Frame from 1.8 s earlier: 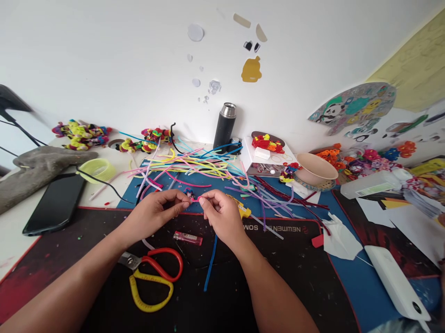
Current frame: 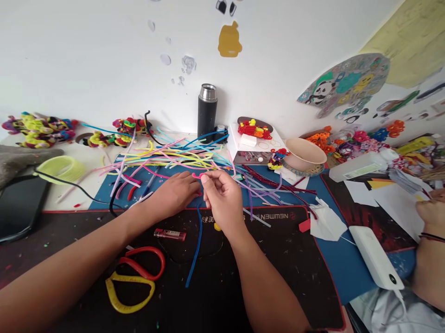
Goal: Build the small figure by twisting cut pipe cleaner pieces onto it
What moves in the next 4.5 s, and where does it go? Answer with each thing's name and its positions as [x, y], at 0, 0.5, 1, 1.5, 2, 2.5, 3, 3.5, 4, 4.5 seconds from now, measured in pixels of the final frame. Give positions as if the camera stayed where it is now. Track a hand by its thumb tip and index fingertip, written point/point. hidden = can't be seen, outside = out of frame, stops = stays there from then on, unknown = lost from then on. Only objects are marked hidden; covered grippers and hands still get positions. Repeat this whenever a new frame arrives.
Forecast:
longer pink pipe cleaner piece: [197, 177] [196, 178] [202, 193] [198, 197] [197, 197] [195, 197] [197, 196] [202, 191] [190, 203] [183, 207]
short pink pipe cleaner piece: [197, 193] [197, 193] [197, 193] [197, 193] [197, 193] [197, 193] [197, 193] [193, 196] [189, 199] [185, 202]
left hand: [196, 190]/[199, 194] [185, 192]/[187, 187] [175, 194]/[178, 196] [173, 196]/[176, 197] [173, 198]/[177, 196] [174, 199]/[179, 199] [176, 199]/[182, 199] [195, 190]/[198, 193] [185, 189]/[183, 189] [176, 195]/[184, 197]
right hand: [200, 174]/[201, 179] [198, 175]/[200, 181] [206, 189]/[207, 197] [202, 193]/[201, 201] [202, 194]/[200, 202] [200, 194]/[198, 201] [202, 194]/[199, 200] [209, 189]/[207, 193] [196, 198]/[194, 204] [183, 209]/[183, 213]

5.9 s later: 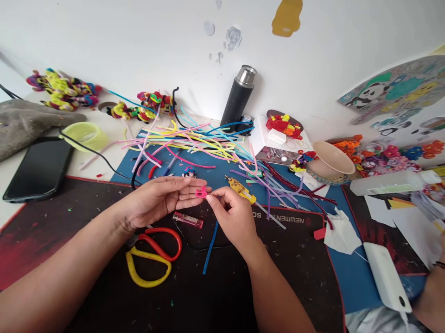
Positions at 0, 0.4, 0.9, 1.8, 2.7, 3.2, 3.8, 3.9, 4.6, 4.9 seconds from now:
left hand: [192, 181]/[204, 182] [192, 180]/[204, 182] [193, 180]/[205, 183] [192, 180]/[204, 182] [197, 184]/[208, 185] [198, 185]/[209, 187] [203, 196]/[206, 188] [203, 198]/[206, 191] [206, 199]/[203, 200] [202, 197]/[202, 194]

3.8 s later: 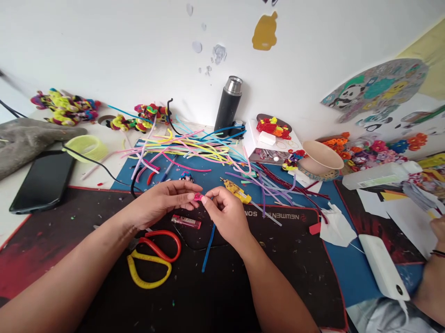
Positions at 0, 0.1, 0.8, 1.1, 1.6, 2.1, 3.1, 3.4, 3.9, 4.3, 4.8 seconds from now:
left hand: [198, 196]/[201, 190] [198, 198]/[202, 192] [201, 198]/[199, 200] [197, 196]/[198, 195] [199, 197]/[195, 199] [196, 196]/[193, 197] [195, 193]/[195, 184] [197, 193]/[195, 188] [196, 192]/[197, 180] [196, 192]/[196, 186] [197, 193]/[193, 189]

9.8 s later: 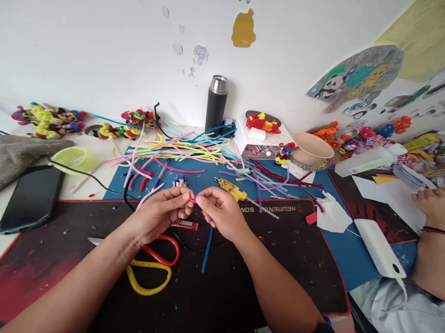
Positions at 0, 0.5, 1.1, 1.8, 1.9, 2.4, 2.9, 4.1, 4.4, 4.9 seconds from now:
longer pink pipe cleaner piece: [193, 201] [193, 199] [189, 201] [193, 181] [191, 181] [197, 180] stops
left hand: [191, 197]/[192, 197] [192, 194]/[193, 197] [193, 198]/[191, 199] [165, 172]/[167, 172] [164, 171]/[166, 173] [162, 171]/[164, 174] [161, 170]/[162, 177] [167, 173]/[167, 178] [170, 178]/[174, 181] [184, 191]/[189, 194]
right hand: [194, 197]/[196, 202] [193, 196]/[198, 202] [188, 200]/[193, 202] [198, 183]/[199, 182] [194, 182]/[196, 181] [200, 179]/[202, 180] [198, 180]/[201, 175] [202, 184]/[202, 183] [203, 180]/[202, 178] [205, 180]/[205, 178]

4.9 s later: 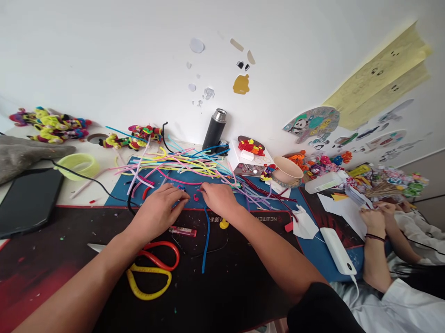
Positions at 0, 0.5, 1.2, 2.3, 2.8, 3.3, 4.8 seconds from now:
black power cord: [97, 182] [97, 182] [116, 183] [99, 183] stops
black smartphone: [27, 201] [27, 201] [27, 201] [27, 201] [27, 201] [36, 194] [34, 193]
left hand: [188, 199]/[190, 202] [186, 196]/[188, 199] [135, 168]/[138, 166] [80, 154]/[80, 149] [75, 151]/[85, 152] [62, 193]/[31, 185] [57, 191]/[26, 190]
right hand: [202, 191]/[202, 190] [207, 192]/[206, 192] [186, 234]/[189, 227] [196, 219]/[196, 216] [182, 226]/[182, 229] [200, 229]/[194, 235] [206, 243]/[198, 247]

